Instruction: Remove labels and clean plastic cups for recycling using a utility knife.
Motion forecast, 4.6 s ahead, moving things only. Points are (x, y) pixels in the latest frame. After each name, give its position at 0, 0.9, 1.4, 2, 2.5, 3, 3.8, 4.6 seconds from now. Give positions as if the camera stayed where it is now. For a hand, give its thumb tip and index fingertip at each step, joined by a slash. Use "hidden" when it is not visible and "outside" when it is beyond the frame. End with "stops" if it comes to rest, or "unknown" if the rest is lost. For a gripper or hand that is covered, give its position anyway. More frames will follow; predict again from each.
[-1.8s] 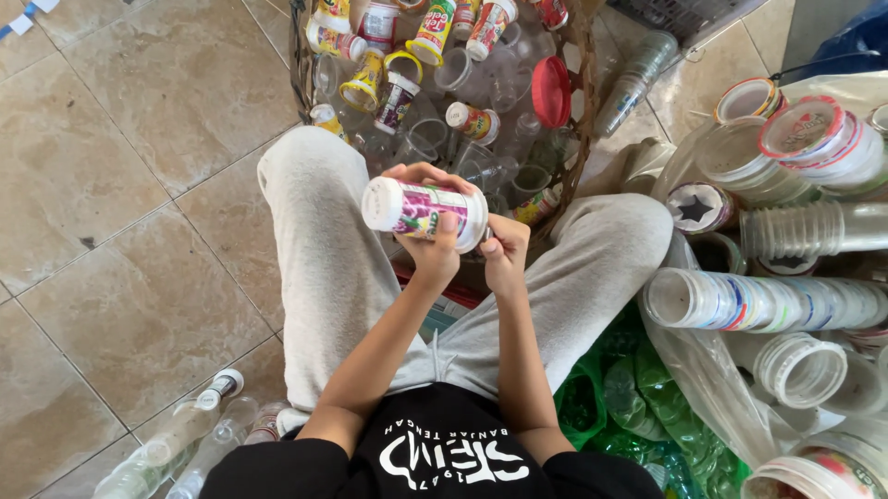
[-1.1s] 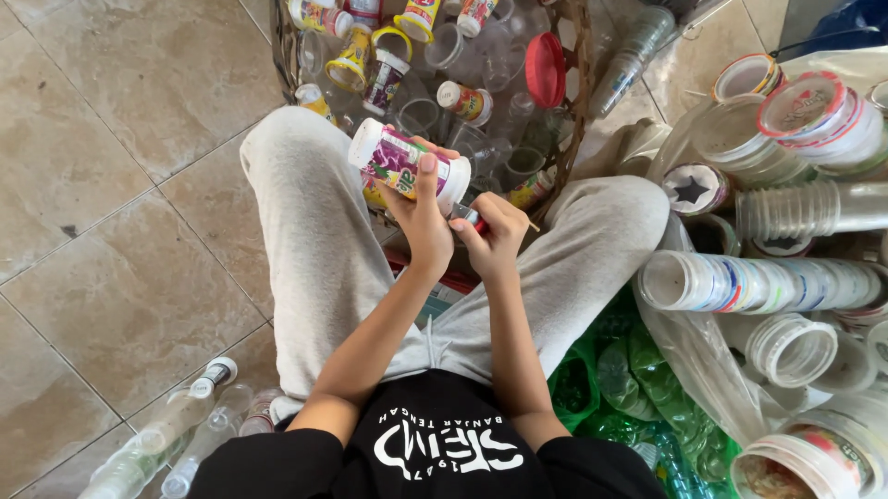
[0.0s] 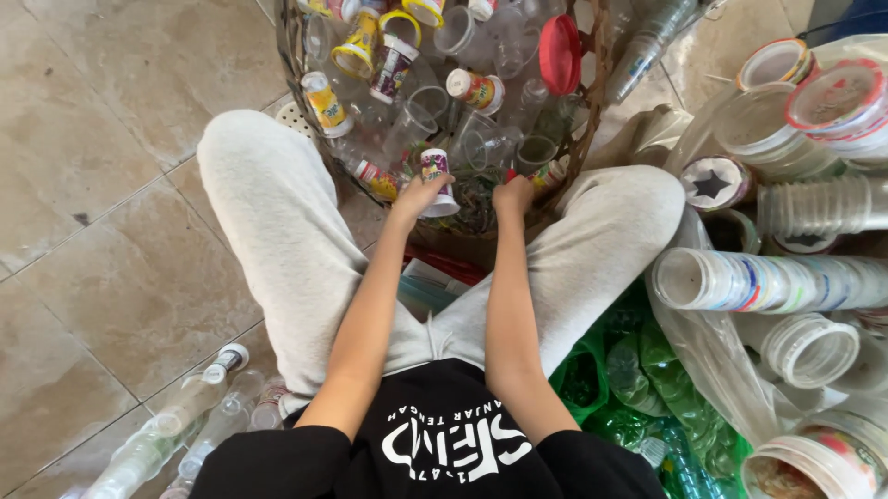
purple-labeled white plastic cup: (437, 182) (426, 163) (426, 165) (422, 167) (422, 166) (418, 167) (423, 172) (476, 133)
red utility knife: (509, 176) (512, 180) (508, 184) (499, 184) (499, 188) (499, 187) (510, 183) (535, 234)
left hand: (467, 175)/(436, 178) (447, 153)/(415, 156) (450, 158)/(415, 160) (446, 158)/(413, 164) (443, 157)/(410, 164) (441, 157)/(408, 166) (445, 167)/(412, 172) (489, 153)/(474, 78)
right hand: (506, 188)/(509, 186) (505, 189)/(510, 185) (506, 194)/(509, 190) (495, 189)/(496, 193) (495, 198)/(498, 199) (497, 196)/(500, 198) (505, 190)/(503, 198) (515, 236)/(523, 227)

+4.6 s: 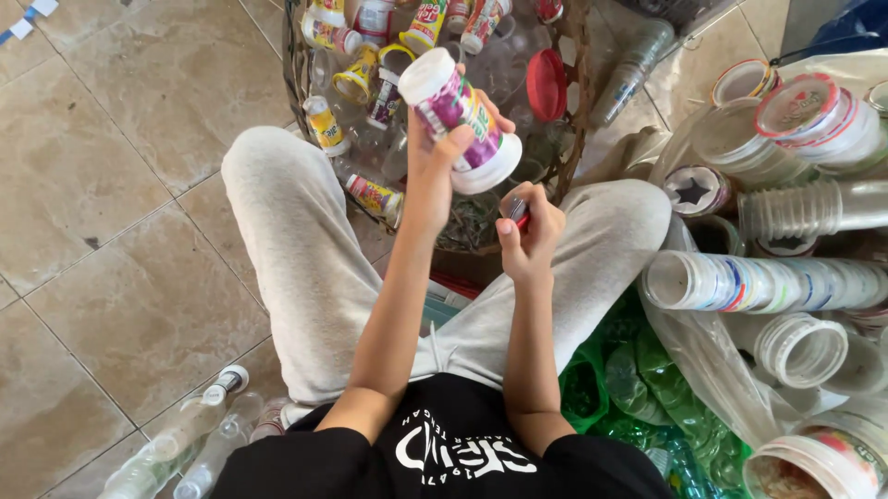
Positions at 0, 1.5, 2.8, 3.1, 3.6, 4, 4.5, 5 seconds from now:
purple-labeled white plastic cup: (459, 118) (414, 197) (429, 206) (424, 214) (455, 229) (459, 234) (445, 216) (421, 192)
red utility knife: (518, 215) (492, 221) (500, 212) (502, 227) (513, 229) (522, 230) (533, 231) (523, 234)
left hand: (471, 134)/(457, 70) (459, 166)/(394, 160) (478, 182)/(413, 178) (475, 190)/(398, 185) (514, 215)/(440, 198) (513, 217)/(445, 206) (498, 201)/(434, 187) (461, 177)/(409, 161)
right hand: (499, 215)/(507, 211) (483, 228)/(491, 235) (492, 215)/(505, 234) (496, 236)/(503, 245) (532, 241)/(507, 235) (537, 234)/(523, 247) (544, 212)/(515, 237) (506, 218)/(491, 228)

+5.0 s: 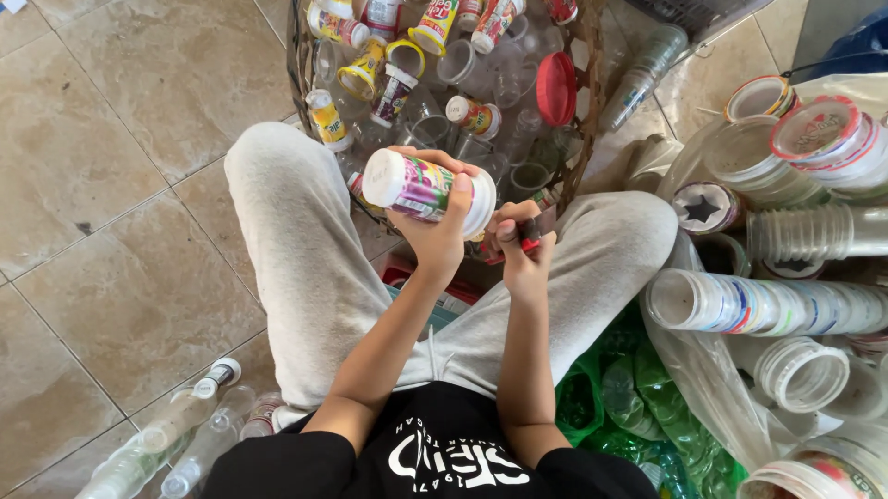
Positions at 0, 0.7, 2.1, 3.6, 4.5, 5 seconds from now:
purple-labeled white plastic cup: (426, 190) (434, 195) (405, 148) (411, 143) (429, 173) (440, 184)
red utility knife: (527, 236) (523, 249) (494, 217) (512, 218) (523, 237) (530, 237)
left hand: (468, 176)/(415, 157) (465, 184)/(415, 163) (417, 160)/(370, 118) (438, 142)/(374, 109) (453, 182)/(394, 137) (477, 193)/(404, 151)
right hand: (510, 219)/(494, 229) (509, 223)/(493, 234) (476, 220)/(481, 230) (488, 223)/(490, 215) (498, 228)/(489, 209) (490, 220)/(494, 222)

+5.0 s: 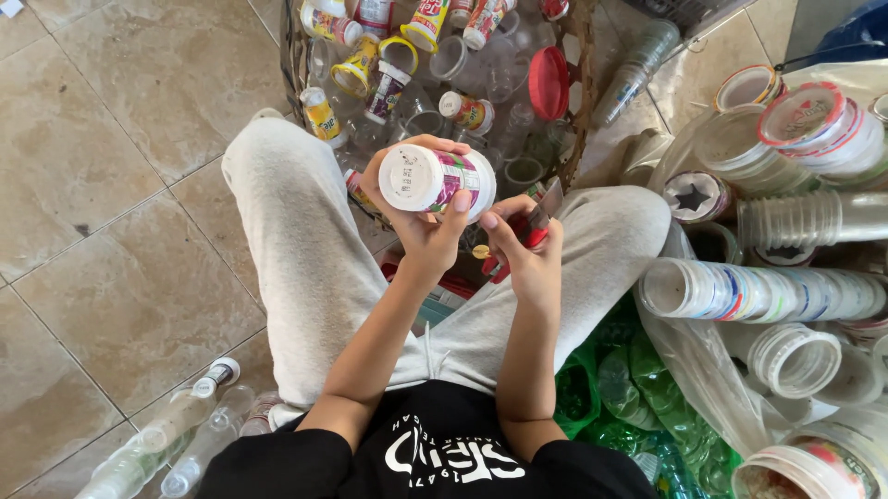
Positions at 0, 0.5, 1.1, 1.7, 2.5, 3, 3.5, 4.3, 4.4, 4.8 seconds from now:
red utility knife: (527, 233) (523, 240) (519, 229) (524, 228) (522, 224) (519, 218) (517, 217) stops
left hand: (473, 189)/(400, 148) (450, 190)/(378, 143) (477, 206)/(418, 152) (491, 203)/(435, 146) (478, 200)/(429, 140) (465, 199)/(428, 131) (459, 194)/(420, 126) (454, 185)/(418, 114) (454, 185)/(416, 116) (459, 181)/(427, 112)
right hand: (488, 217)/(491, 219) (492, 219)/(489, 211) (485, 215)/(485, 212) (488, 208)/(490, 206) (491, 196)/(488, 193) (496, 188)/(491, 192) (489, 195)/(485, 193) stops

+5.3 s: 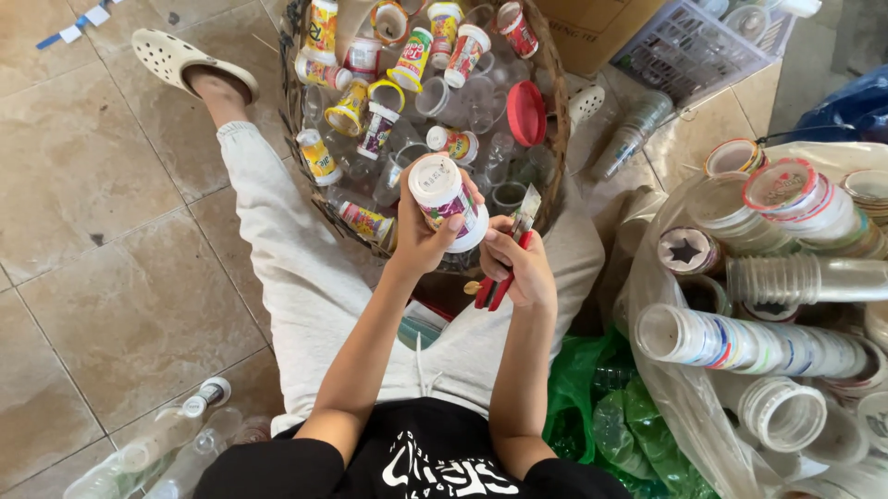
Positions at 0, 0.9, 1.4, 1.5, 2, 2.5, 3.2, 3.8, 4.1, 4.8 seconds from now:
purple-labeled white plastic cup: (445, 200) (456, 144) (451, 164) (460, 166) (480, 178) (489, 185) (474, 187) (466, 183) stops
red utility knife: (512, 249) (493, 234) (557, 248) (547, 258) (523, 250) (535, 236) (524, 236) (516, 222) (524, 217) (519, 225)
left hand: (463, 215)/(439, 154) (471, 139)/(456, 130) (465, 148)/(464, 146) (485, 163)/(475, 153) (506, 186)/(494, 174) (517, 184)/(494, 157) (502, 188)/(480, 154) (493, 184)/(471, 153) (505, 187)/(475, 150) (507, 186)/(488, 165)
right hand: (488, 234)/(484, 231) (465, 233)/(471, 231) (583, 221)/(583, 195) (566, 236)/(568, 207) (493, 236)/(500, 223) (517, 220)/(517, 224) (500, 224)/(504, 229) (497, 209)/(496, 217) (520, 198)/(512, 213) (504, 213)/(502, 223)

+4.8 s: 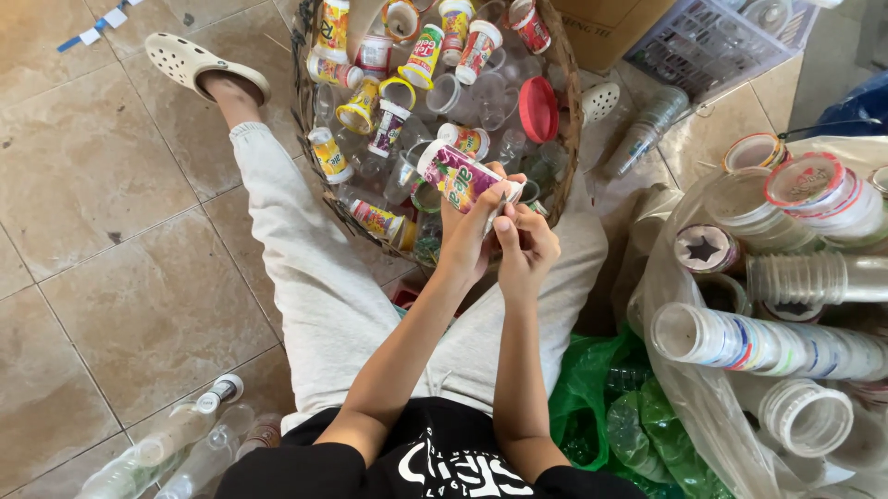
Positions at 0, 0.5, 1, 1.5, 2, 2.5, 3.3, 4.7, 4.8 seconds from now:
purple-labeled white plastic cup: (466, 182) (464, 187) (461, 173) (451, 185) (429, 188) (433, 189) (431, 192) (437, 194) (438, 197)
red utility knife: (515, 229) (525, 225) (508, 249) (499, 258) (502, 265) (503, 265) (497, 267) (512, 266) (513, 265)
left hand: (503, 190)/(485, 169) (507, 194)/(473, 153) (487, 169)/(434, 139) (468, 178)/(413, 173) (461, 182)/(394, 168) (464, 183)/(400, 166) (474, 185)/(398, 166) (483, 197)/(431, 162) (486, 199)/(428, 159)
right hand: (499, 217)/(497, 227) (518, 214)/(510, 229) (495, 247)/(499, 249) (480, 249)/(484, 249) (474, 241)/(477, 248) (475, 247)/(477, 247) (466, 244)/(471, 243) (481, 245)/(484, 248) (482, 245)/(485, 247)

